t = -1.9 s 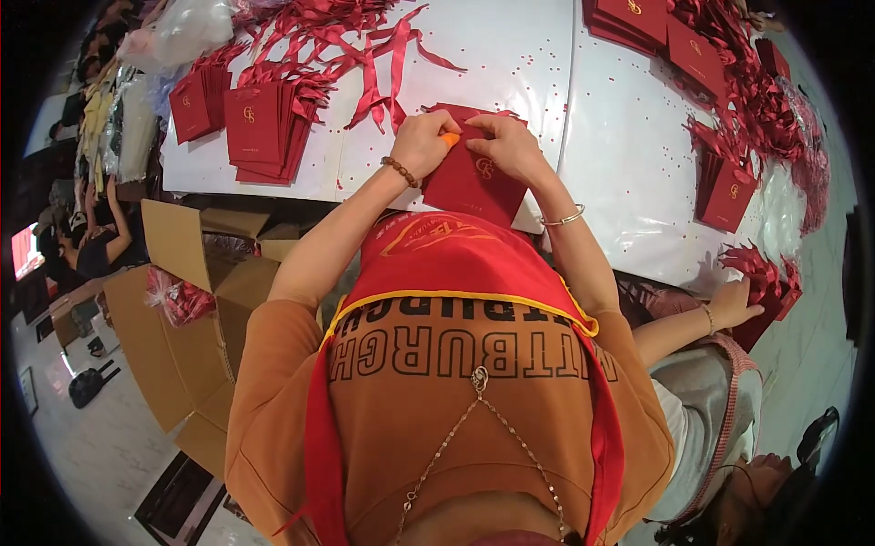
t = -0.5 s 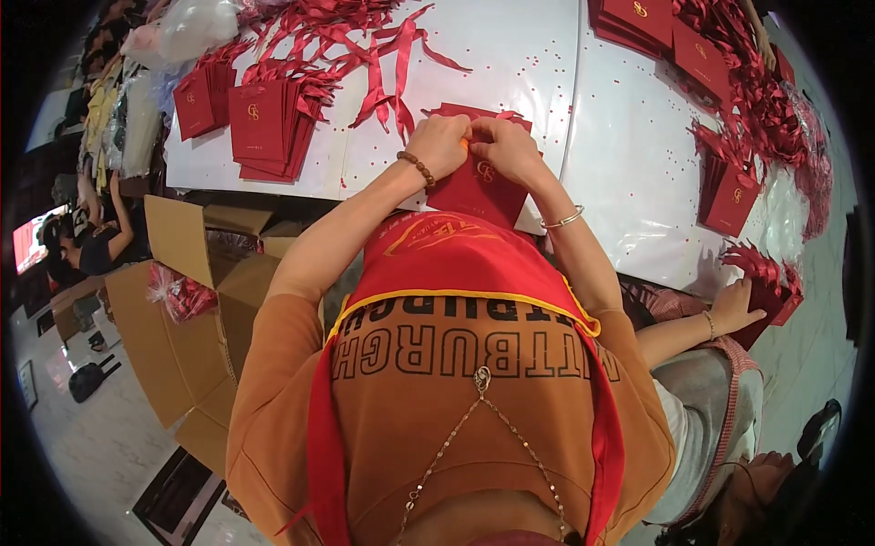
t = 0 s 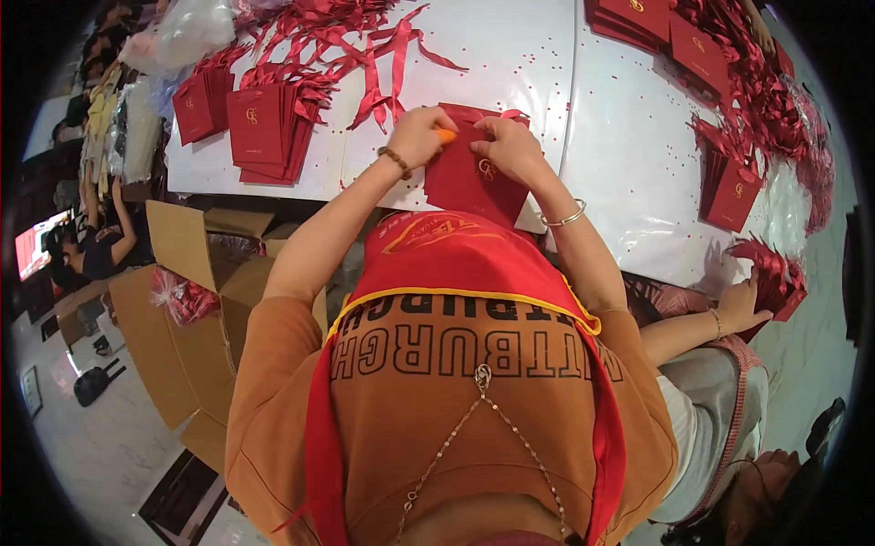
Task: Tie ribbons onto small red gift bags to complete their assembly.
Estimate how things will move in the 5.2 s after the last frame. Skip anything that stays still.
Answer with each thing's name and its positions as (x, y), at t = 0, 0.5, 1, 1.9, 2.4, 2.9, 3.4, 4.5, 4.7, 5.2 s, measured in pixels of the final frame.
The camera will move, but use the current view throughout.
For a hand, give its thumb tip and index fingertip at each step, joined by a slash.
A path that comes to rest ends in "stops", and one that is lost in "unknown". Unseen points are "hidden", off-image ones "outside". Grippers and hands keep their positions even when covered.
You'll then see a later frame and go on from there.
orange-handled hook tool: (446, 135) (456, 140) (456, 144) (465, 89) (402, 112) (341, 104) (370, 109) (485, 159) stops
small red gift bag: (477, 175) (476, 176) (477, 176) (475, 174) (477, 175) (460, 172) (457, 170) (466, 182) stops
red satin ribbon: hidden hidden hidden (448, 155) (445, 140) (381, 126) (397, 130) (425, 138) stops
left hand: (451, 134)/(452, 132) (460, 136)/(461, 134) (453, 141)/(446, 126) (467, 87)/(467, 93) (404, 104)/(398, 107) (347, 84)/(345, 65) (379, 96)/(390, 84) (489, 152)/(489, 145) (489, 150)/(490, 142) (487, 151)/(493, 140)
right hand: (473, 145)/(474, 129) (467, 147)/(469, 129) (471, 151)/(479, 132) (465, 155)/(472, 141) (478, 146)/(490, 132) (448, 145)/(459, 129) (425, 98)/(419, 73) (502, 162)/(507, 146) stops

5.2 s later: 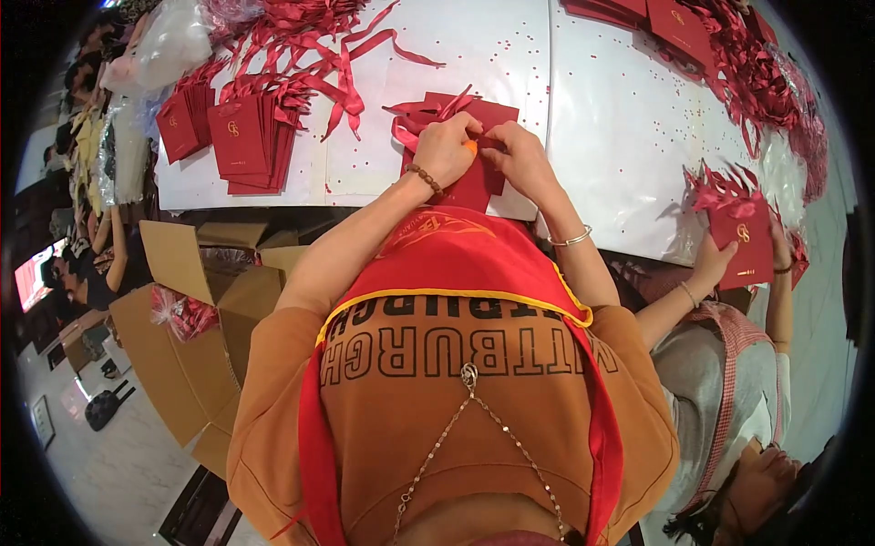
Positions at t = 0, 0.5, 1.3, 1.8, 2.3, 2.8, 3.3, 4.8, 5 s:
orange-handled hook tool: (472, 146) (461, 134) (421, 102) (444, 112) (432, 61) (413, 118) (205, 122) (412, 144) (427, 141)
small red gift bag: (451, 177) (439, 176) (437, 167) (437, 168) (434, 168) (435, 153) (234, 139) stops
small red gift bag: (495, 112) (495, 112) (495, 112) (495, 112) (495, 112) (495, 112) (468, 144) (458, 159) (459, 168)
red satin ribbon: (406, 135) (435, 174) (435, 163) (437, 162) (444, 117) (439, 109) (234, 99) hidden hidden
left hand: (469, 142)/(475, 130) (464, 135)/(454, 135) (432, 101)/(422, 105) (450, 112)/(450, 106) (442, 64)/(437, 73) (423, 110)/(418, 104) (214, 107)/(205, 102) (418, 141)/(433, 124) (433, 136)/(445, 127)
right hand: (485, 154)/(487, 139) (475, 152)/(471, 141) (474, 155)/(474, 147) (473, 155)/(472, 142) (461, 167)/(466, 122) (465, 124)/(477, 111) (436, 128)/(437, 114) (449, 137)/(456, 110) (446, 141)/(453, 116)

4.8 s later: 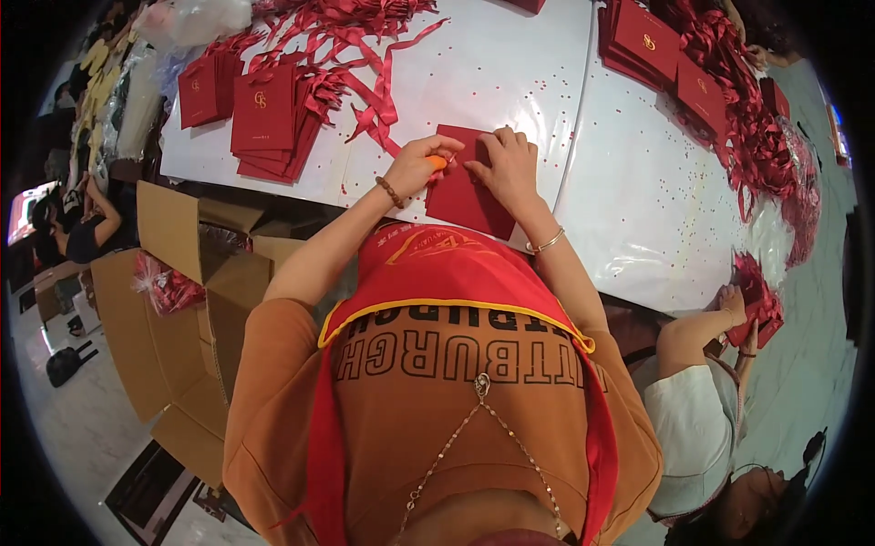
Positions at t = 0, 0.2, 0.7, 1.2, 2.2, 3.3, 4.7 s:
orange-handled hook tool: (436, 162) (451, 163) (446, 156) (460, 162) (461, 164) (429, 73) (466, 142)
red satin ribbon: (387, 141) (390, 145) (387, 139) (391, 148) (389, 150) (427, 157) (486, 141)
left hand: (443, 160)/(460, 147) (458, 159)/(471, 152) (455, 153)/(457, 150) (464, 158)/(466, 157) (463, 160)/(465, 146) (436, 85)/(443, 83) (471, 141)/(476, 137)
right hand: (472, 163)/(485, 139) (469, 166)/(481, 143) (475, 165)/(480, 146) (474, 166)/(475, 146) (471, 168)/(472, 153) (484, 167)/(488, 156) (486, 176)/(492, 156)

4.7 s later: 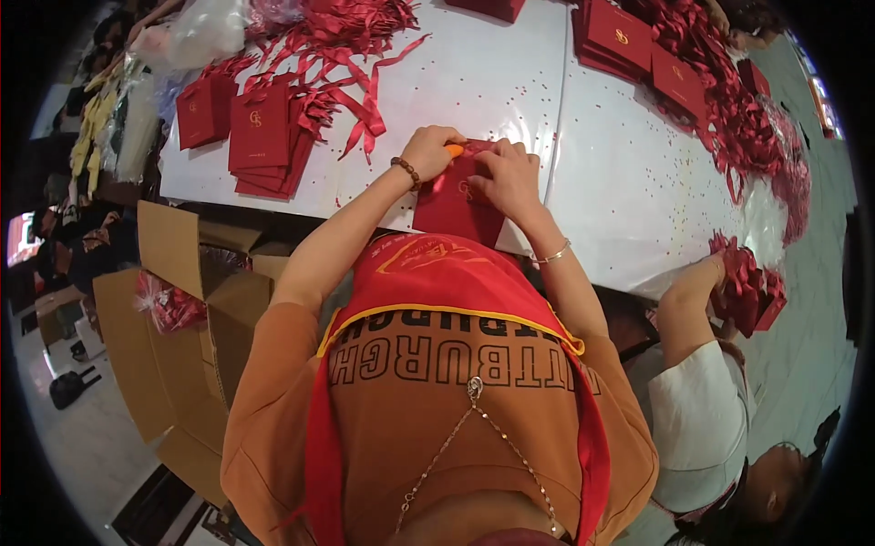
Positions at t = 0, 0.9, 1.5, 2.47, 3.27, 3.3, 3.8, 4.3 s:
orange-handled hook tool: (454, 149) (476, 188) (477, 179) (482, 183) (483, 185) (483, 186) (488, 164) (486, 135)
small red gift bag: (459, 201) (463, 207) (462, 208) (464, 209) (464, 210) (465, 210) (455, 198) (453, 184)
red satin ribbon: (473, 146) (433, 163) (427, 165) (434, 161) (432, 163) (433, 162) (448, 208) (483, 167)
left hand: (459, 147)/(464, 143) (474, 182)/(469, 180) (475, 177)/(471, 177) (484, 176)/(476, 177) (484, 177)/(473, 178) (485, 177)/(473, 177) (483, 171)/(477, 174) (492, 136)/(486, 142)
right hand: (475, 180)/(479, 160) (492, 182)/(499, 168) (495, 182)/(494, 165) (498, 182)/(497, 170) (497, 183)/(495, 167) (497, 184)/(495, 168) (493, 185)/(497, 174) (488, 187)/(493, 175)

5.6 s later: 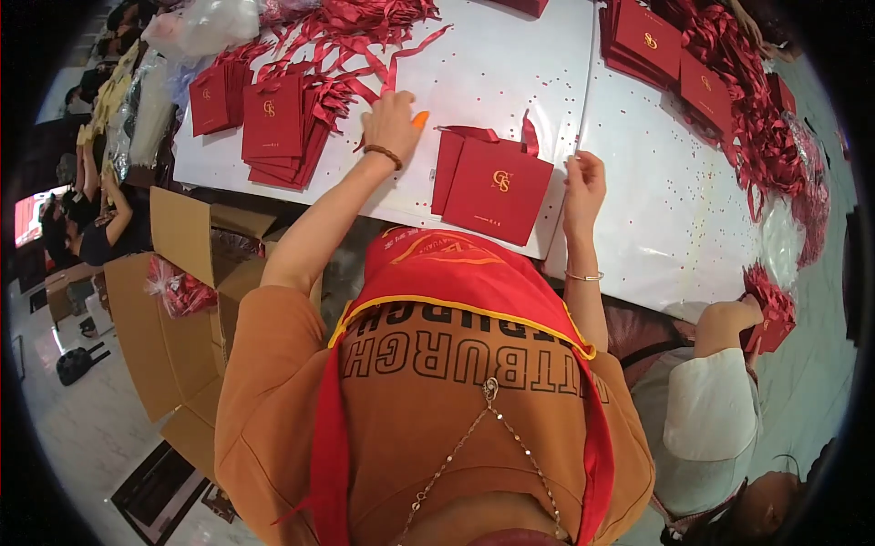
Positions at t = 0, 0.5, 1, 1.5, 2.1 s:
orange-handled hook tool: (420, 120) (403, 197) (409, 97) (463, 157) (474, 162)
red satin ribbon: (390, 79) (405, 129) (392, 168) (409, 207) hidden
left hand: (425, 119)/(417, 105) (409, 183)/(409, 178) (410, 95)/(402, 91) (471, 154)/(473, 152) (476, 158)/(475, 155)
right hand: (570, 160)/(572, 153) (501, 163)/(503, 156) (494, 161)/(492, 148) (489, 159)/(495, 147) (486, 168)/(489, 149)

